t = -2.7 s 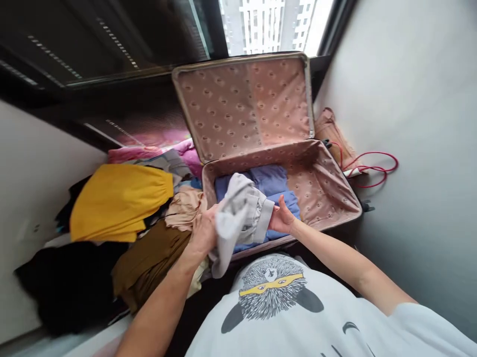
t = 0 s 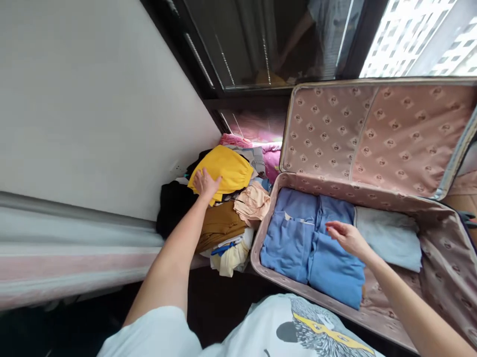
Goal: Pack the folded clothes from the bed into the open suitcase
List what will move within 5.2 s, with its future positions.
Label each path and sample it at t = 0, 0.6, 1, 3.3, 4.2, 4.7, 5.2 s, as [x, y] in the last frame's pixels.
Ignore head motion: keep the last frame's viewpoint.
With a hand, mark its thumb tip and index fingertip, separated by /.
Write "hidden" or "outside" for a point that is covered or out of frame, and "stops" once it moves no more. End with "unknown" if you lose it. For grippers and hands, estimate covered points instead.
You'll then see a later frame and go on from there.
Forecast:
yellow garment: [222, 172] [235, 170] [242, 177] [233, 233] [384, 284] [376, 279] [410, 323]
left hand: [222, 177]/[219, 173] [210, 176]/[210, 175] [233, 189]/[233, 185] unknown
right hand: [327, 228]/[323, 228] [244, 201]/[249, 197] [237, 175]/[240, 171] [233, 216]/[239, 212] [415, 275]/[397, 266] [428, 289]/[410, 280] outside

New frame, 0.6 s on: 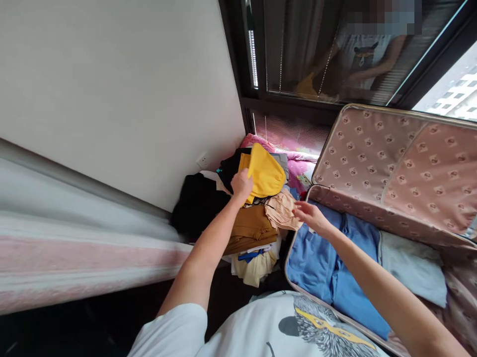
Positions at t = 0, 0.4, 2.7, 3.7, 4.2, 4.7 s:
yellow garment: [262, 174] [269, 182] [268, 240] [405, 314] [398, 307] outside
left hand: [250, 176]/[249, 176] [273, 194]/[272, 190] unknown
right hand: [292, 210]/[291, 206] [276, 180]/[278, 176] [306, 226]/[298, 221] [447, 310]/[426, 298] [461, 326]/[440, 313] outside

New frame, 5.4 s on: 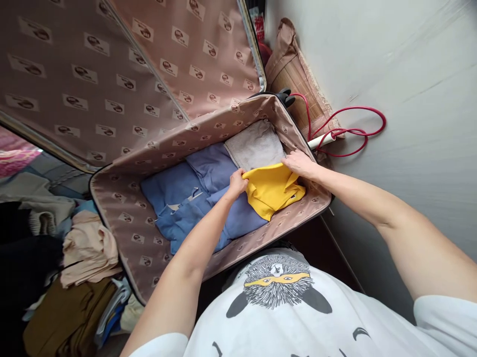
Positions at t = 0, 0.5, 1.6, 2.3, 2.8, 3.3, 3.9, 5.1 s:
yellow garment: [272, 188] [277, 193] [275, 193] [276, 188] [277, 192] [269, 195] outside hidden
left hand: [245, 182]/[246, 178] [256, 212]/[259, 208] [297, 156]/[295, 153] [253, 193]/[247, 184] [260, 188]/[260, 186] [266, 202]/[255, 183] [168, 296]/[170, 305] outside
right hand: [286, 163]/[285, 165] [298, 180]/[298, 183] [306, 198]/[301, 195] [270, 187]/[260, 182] [264, 180]/[261, 181] [268, 183]/[273, 178] unknown

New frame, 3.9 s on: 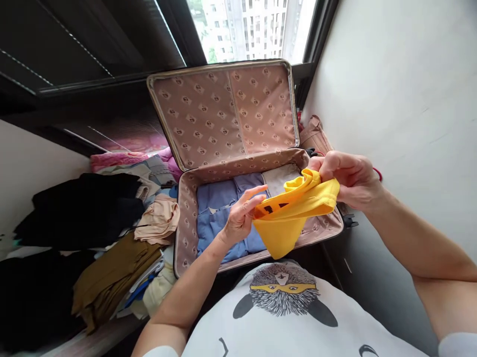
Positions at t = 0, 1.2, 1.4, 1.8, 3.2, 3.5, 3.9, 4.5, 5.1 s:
yellow garment: [293, 210] [260, 200] [257, 194] [245, 174] [256, 204] [256, 203] [257, 209] [256, 230] [256, 234]
left hand: [254, 210]/[266, 200] [213, 219]/[206, 221] [191, 202]/[187, 187] [191, 173]/[190, 176] [239, 196]/[233, 189] [243, 198]/[235, 184] [249, 200]/[250, 181] [250, 243]/[251, 239] [246, 237]/[247, 226]
right hand: [324, 192]/[329, 183] [313, 182]/[314, 161] [315, 174]/[311, 166] [294, 154]/[292, 154] [270, 193]/[276, 183] [267, 198]/[273, 190] [256, 197]/[254, 180] [267, 236]/[261, 233] [269, 238]/[260, 230]

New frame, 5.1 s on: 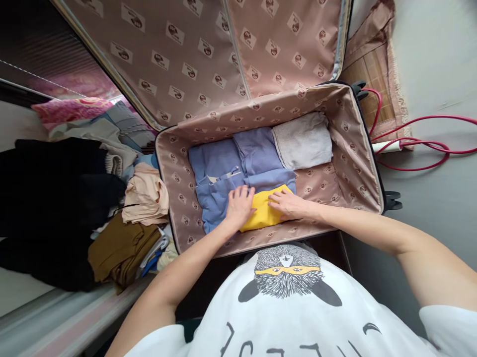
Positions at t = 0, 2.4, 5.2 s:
yellow garment: [266, 208] [295, 208] [295, 208]
black folded garment: [46, 263] [46, 263] outside
left hand: [254, 211]/[255, 198] [121, 217]/[130, 198] outside
right hand: [281, 214]/[271, 205] [314, 190]/[310, 182] outside

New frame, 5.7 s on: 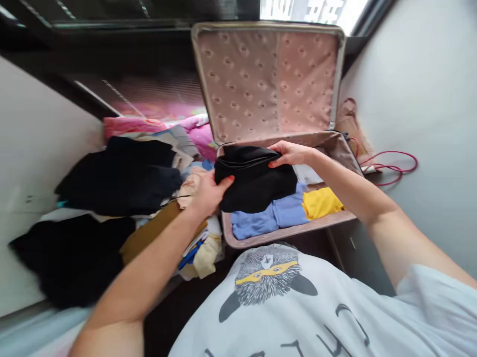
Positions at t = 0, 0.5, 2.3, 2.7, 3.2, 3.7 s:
black folded garment: [254, 179] [333, 194] [301, 204] stops
black garment with teal tag: [112, 184] [112, 184] [112, 184] [126, 185] [91, 226] [185, 255]
left hand: [237, 177]/[233, 173] [319, 195]/[310, 189] [144, 221]/[146, 214] [142, 211]/[141, 206] [37, 262]/[74, 238] [160, 254]/[158, 240]
right hand: [269, 161]/[267, 157] [330, 179]/[331, 173] [191, 185]/[194, 180] [141, 181]/[146, 168] [66, 245]/[58, 237] [200, 241]/[191, 235]

